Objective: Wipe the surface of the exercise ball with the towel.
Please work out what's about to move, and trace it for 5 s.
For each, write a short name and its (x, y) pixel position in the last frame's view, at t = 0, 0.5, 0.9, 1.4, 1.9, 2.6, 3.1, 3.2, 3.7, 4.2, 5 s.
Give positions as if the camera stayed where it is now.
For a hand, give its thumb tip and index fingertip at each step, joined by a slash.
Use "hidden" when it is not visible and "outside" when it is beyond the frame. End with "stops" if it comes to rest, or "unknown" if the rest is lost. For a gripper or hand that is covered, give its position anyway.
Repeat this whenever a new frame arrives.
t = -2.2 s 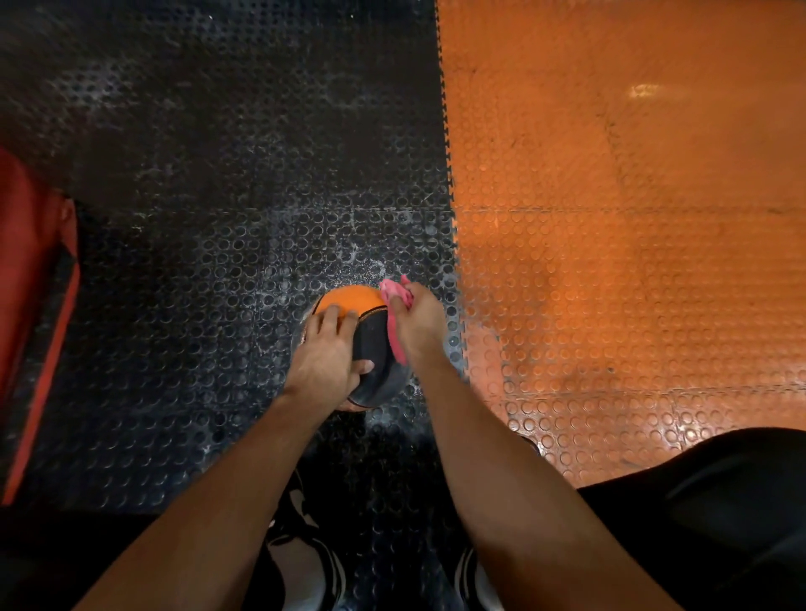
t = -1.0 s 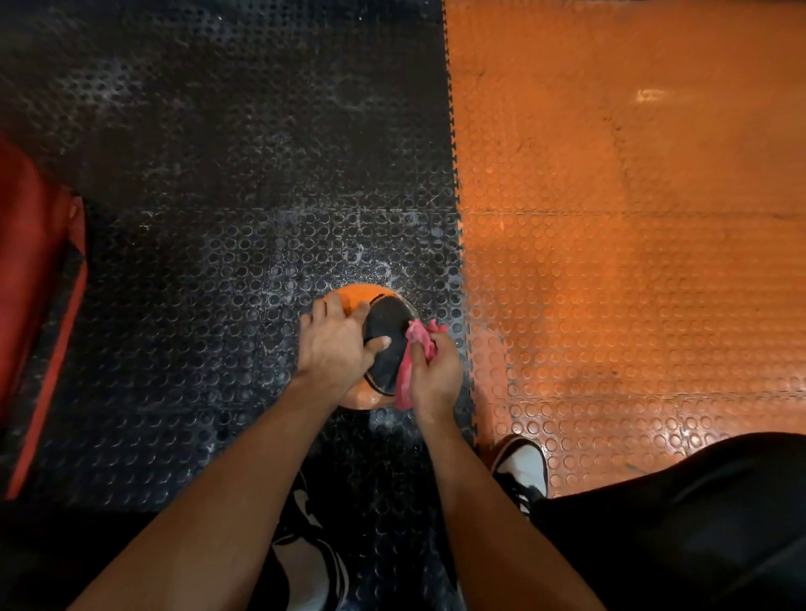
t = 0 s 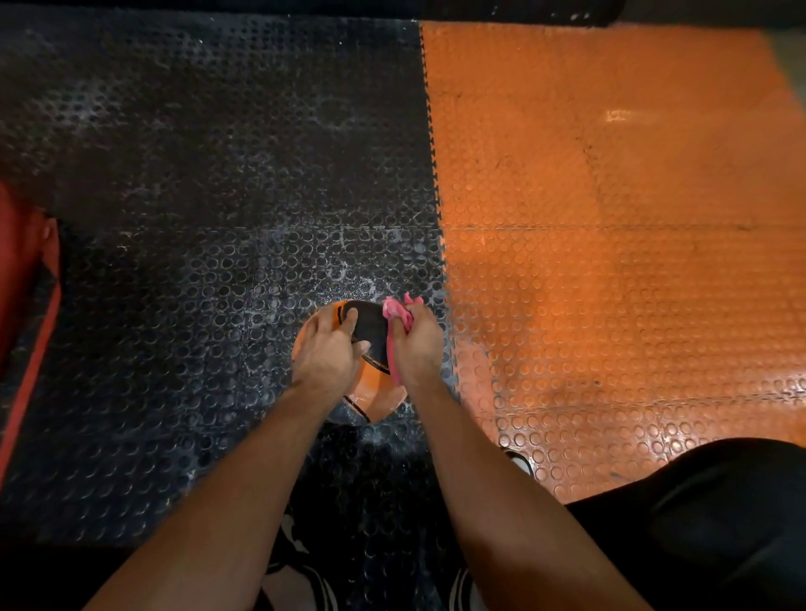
pink towel: (398, 325) (400, 344) (390, 336) (384, 319) (373, 316) (384, 323) (370, 366) (375, 360) (388, 348) (397, 327) (402, 333)
left hand: (365, 341)/(351, 308) (361, 341)/(332, 315) (352, 346)/(332, 310) (358, 348)/(339, 314) (361, 350)/(333, 319) (350, 356)/(335, 313) (344, 347)/(327, 313) (344, 346)/(325, 313) (348, 353)/(343, 312) (351, 354)/(343, 315) (341, 354)/(335, 310)
right hand: (398, 310)/(398, 308) (398, 332)/(398, 332) (386, 323)/(387, 323) (381, 305)/(380, 307) (360, 309)/(362, 306) (378, 304)/(383, 305) (370, 371)/(372, 353) (375, 360)/(377, 341) (387, 339)/(388, 338) (394, 307)/(400, 312) (399, 316)/(403, 317)

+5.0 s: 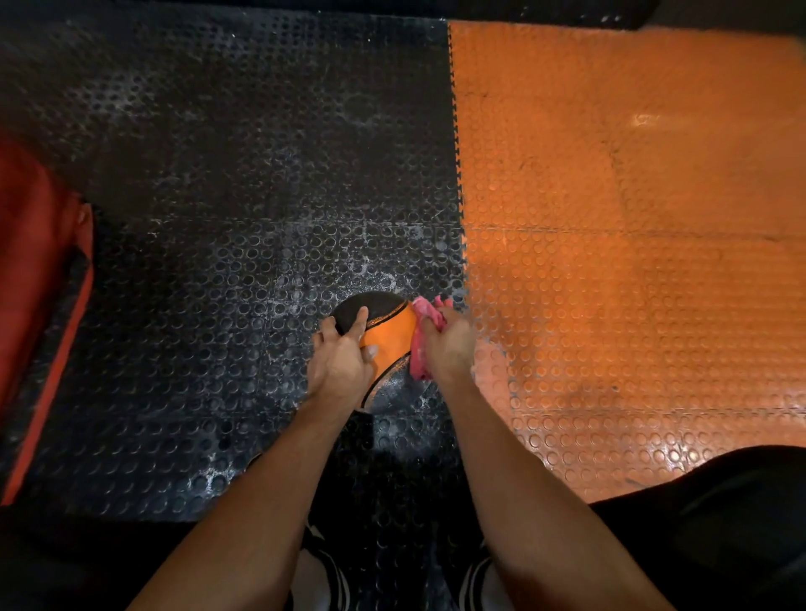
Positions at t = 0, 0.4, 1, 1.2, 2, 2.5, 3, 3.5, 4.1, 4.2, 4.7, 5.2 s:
pink towel: (424, 328) (425, 349) (429, 354) (428, 322) (404, 300) (428, 333) (415, 360) (413, 329) (416, 321) (415, 323) (416, 336) (412, 366)
left hand: (365, 345)/(361, 303) (397, 344)/(360, 300) (388, 348)/(374, 302) (387, 355)/(377, 307) (381, 342)/(389, 306) (391, 352)/(392, 314) (400, 341)/(378, 307) (390, 340)/(378, 301) (389, 343)/(372, 298) (390, 342)/(369, 298) (391, 337)/(364, 298) (390, 331)/(360, 296)
right hand: (423, 311)/(426, 312) (420, 335)/(420, 331) (429, 342)/(427, 344) (420, 306)/(426, 300) (390, 289)/(395, 289) (423, 317)/(425, 314) (414, 355)/(417, 351) (412, 319)/(414, 314) (416, 306)/(416, 309) (417, 312)/(415, 315) (417, 323)/(416, 320) (412, 358)/(412, 354)

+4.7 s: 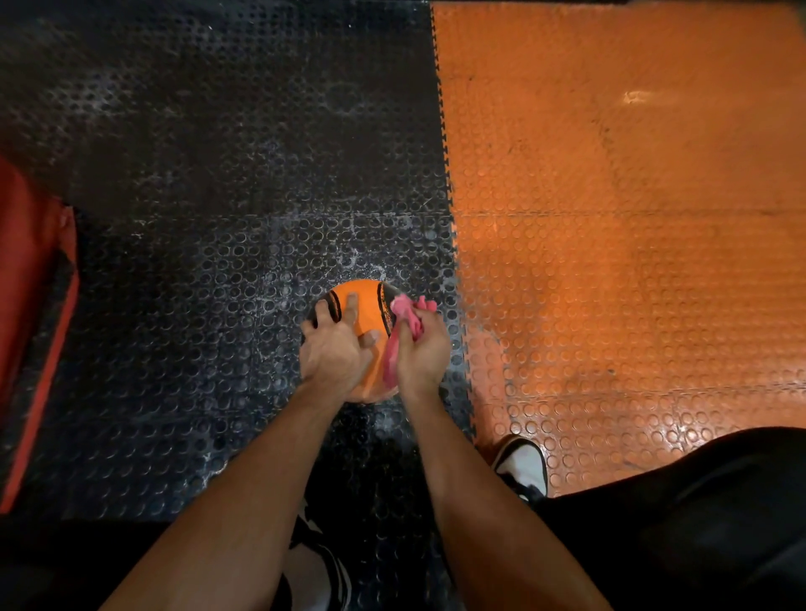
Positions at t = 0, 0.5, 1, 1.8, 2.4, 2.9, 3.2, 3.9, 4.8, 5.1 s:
orange and black exercise ball: (364, 340) (364, 336) (364, 335) (365, 337) (367, 342) (366, 348) (364, 352) (366, 354) stops
pink towel: (404, 328) (401, 358) (402, 361) (414, 355) (416, 366) (420, 315) (419, 370) (427, 357) (410, 311) (416, 319)
left hand: (378, 330)/(349, 291) (377, 323)/(346, 289) (376, 318)/(342, 287) (377, 325)/(351, 288) (376, 336)/(361, 291) (379, 344)/(371, 297) (394, 351)/(368, 301) (385, 366)/(385, 312) (377, 384)/(393, 328) (380, 384)/(396, 328)
right hand: (404, 314)/(404, 311) (400, 350)/(400, 346) (404, 355)/(404, 350) (416, 348)/(420, 335) (416, 355)/(416, 354) (417, 304)/(417, 302) (423, 356)/(419, 364) (425, 345)/(425, 336) (391, 303)/(393, 297) (399, 306)/(401, 304)

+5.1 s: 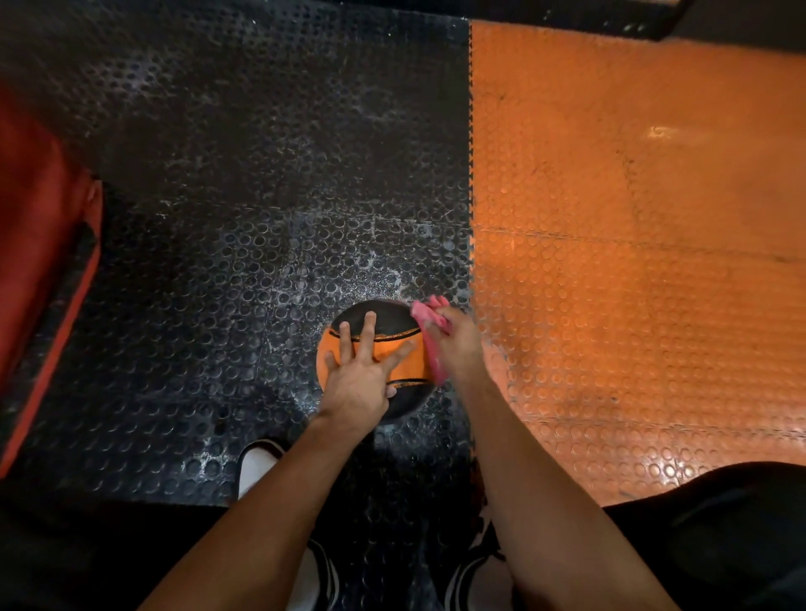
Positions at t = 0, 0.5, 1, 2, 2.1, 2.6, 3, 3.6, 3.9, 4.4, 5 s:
pink towel: (431, 326) (394, 296) (403, 297) (434, 314) (421, 305) (380, 297) (326, 357) (418, 297) (348, 315) (449, 348) (425, 299)
left hand: (390, 387)/(412, 334) (387, 395)/(421, 353) (401, 399)/(433, 356) (412, 392)/(430, 356) (415, 392)/(437, 353) (412, 391)/(434, 361) (413, 385)/(424, 344) (415, 397)/(439, 356) (411, 391)/(430, 351) (411, 384)/(385, 321) (416, 372)/(374, 317)
right hand: (416, 313)/(417, 310) (379, 303)/(384, 304) (393, 311)/(390, 309) (424, 313)/(428, 315) (410, 310)/(407, 311) (382, 310)/(375, 304) (334, 369)/(324, 365) (401, 300)/(402, 297) (360, 325)/(348, 322) (447, 340)/(452, 325) (416, 284)/(424, 281)

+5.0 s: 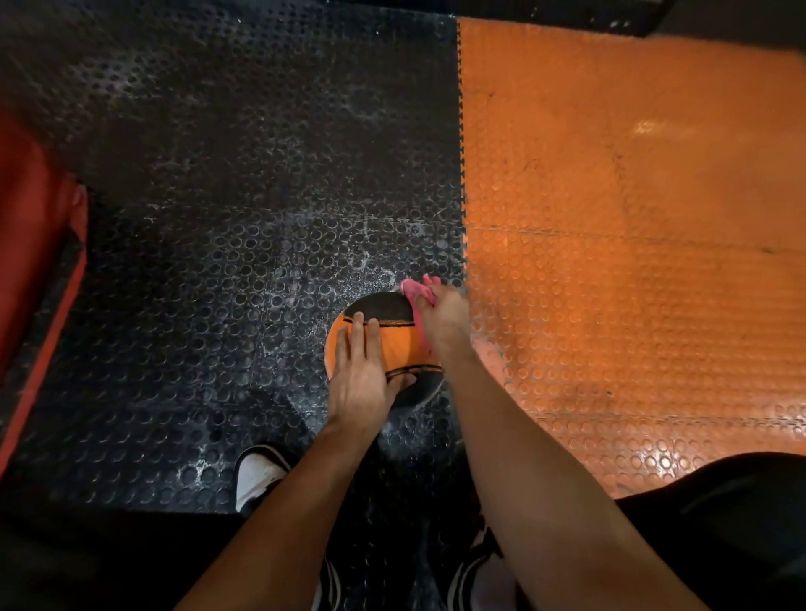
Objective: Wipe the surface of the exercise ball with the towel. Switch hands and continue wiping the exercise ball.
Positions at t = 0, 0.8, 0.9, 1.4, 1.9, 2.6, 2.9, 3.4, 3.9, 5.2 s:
orange and black exercise ball: (385, 352) (377, 348) (379, 350) (377, 351) (379, 351) (381, 357) (381, 357) (381, 357) (385, 353) (414, 356)
pink towel: (421, 299) (429, 350) (426, 368) (419, 300) (427, 309) (382, 334) (379, 332) (372, 327) (348, 332) (377, 333)
left hand: (413, 372)/(370, 318) (393, 360)/(365, 305) (393, 359)/(366, 308) (392, 363)/(367, 311) (393, 365)/(370, 314) (388, 321)/(366, 317) (375, 330)/(369, 336) (395, 333)/(366, 299) (355, 330)/(339, 321) (385, 332)/(378, 330)
right hand: (411, 284)/(419, 281) (432, 342)/(431, 334) (430, 363)/(432, 356) (408, 289)/(409, 289) (415, 306)/(414, 299) (390, 305)/(387, 288) (381, 315)/(399, 286) (395, 308)/(397, 284) (403, 326)/(412, 310) (413, 315)/(433, 298)

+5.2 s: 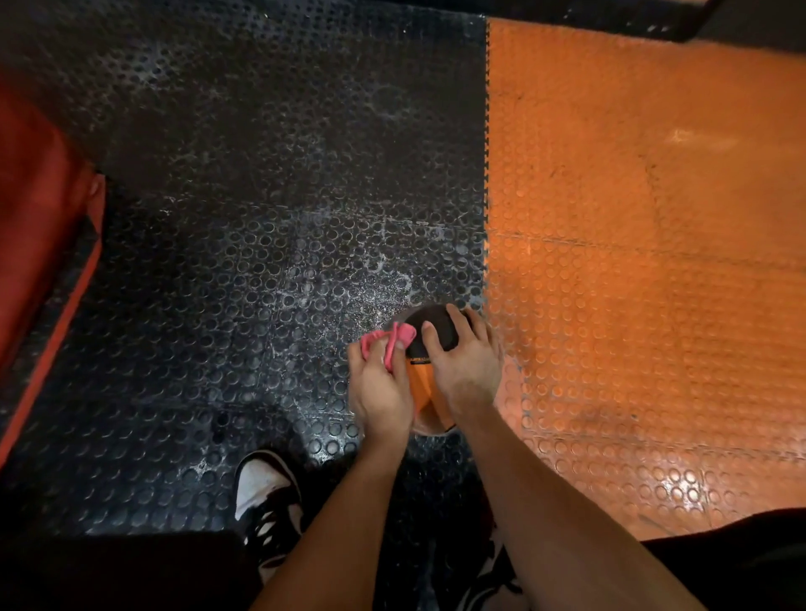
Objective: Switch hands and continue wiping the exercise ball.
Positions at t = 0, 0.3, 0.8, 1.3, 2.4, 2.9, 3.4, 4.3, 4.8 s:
orange and black exercise ball: (431, 369) (439, 367) (450, 369) (452, 364) (451, 369) stops
pink towel: (392, 341) (402, 339) (411, 319) (412, 337) (416, 345) (433, 315) (421, 325) (442, 309) (425, 346)
left hand: (401, 341)/(392, 338) (414, 338)/(403, 338) (424, 304)/(407, 321) (425, 338)/(412, 336) (423, 336)/(412, 341) (437, 299)/(427, 315) (427, 314)/(418, 323) (447, 296)/(440, 303) (438, 330)/(425, 344)
right hand: (431, 324)/(452, 306) (444, 322)/(460, 307) (450, 324)/(465, 309) (448, 324)/(474, 311) (463, 337)/(472, 317) (466, 344)/(474, 324) (461, 344)/(470, 324) stops

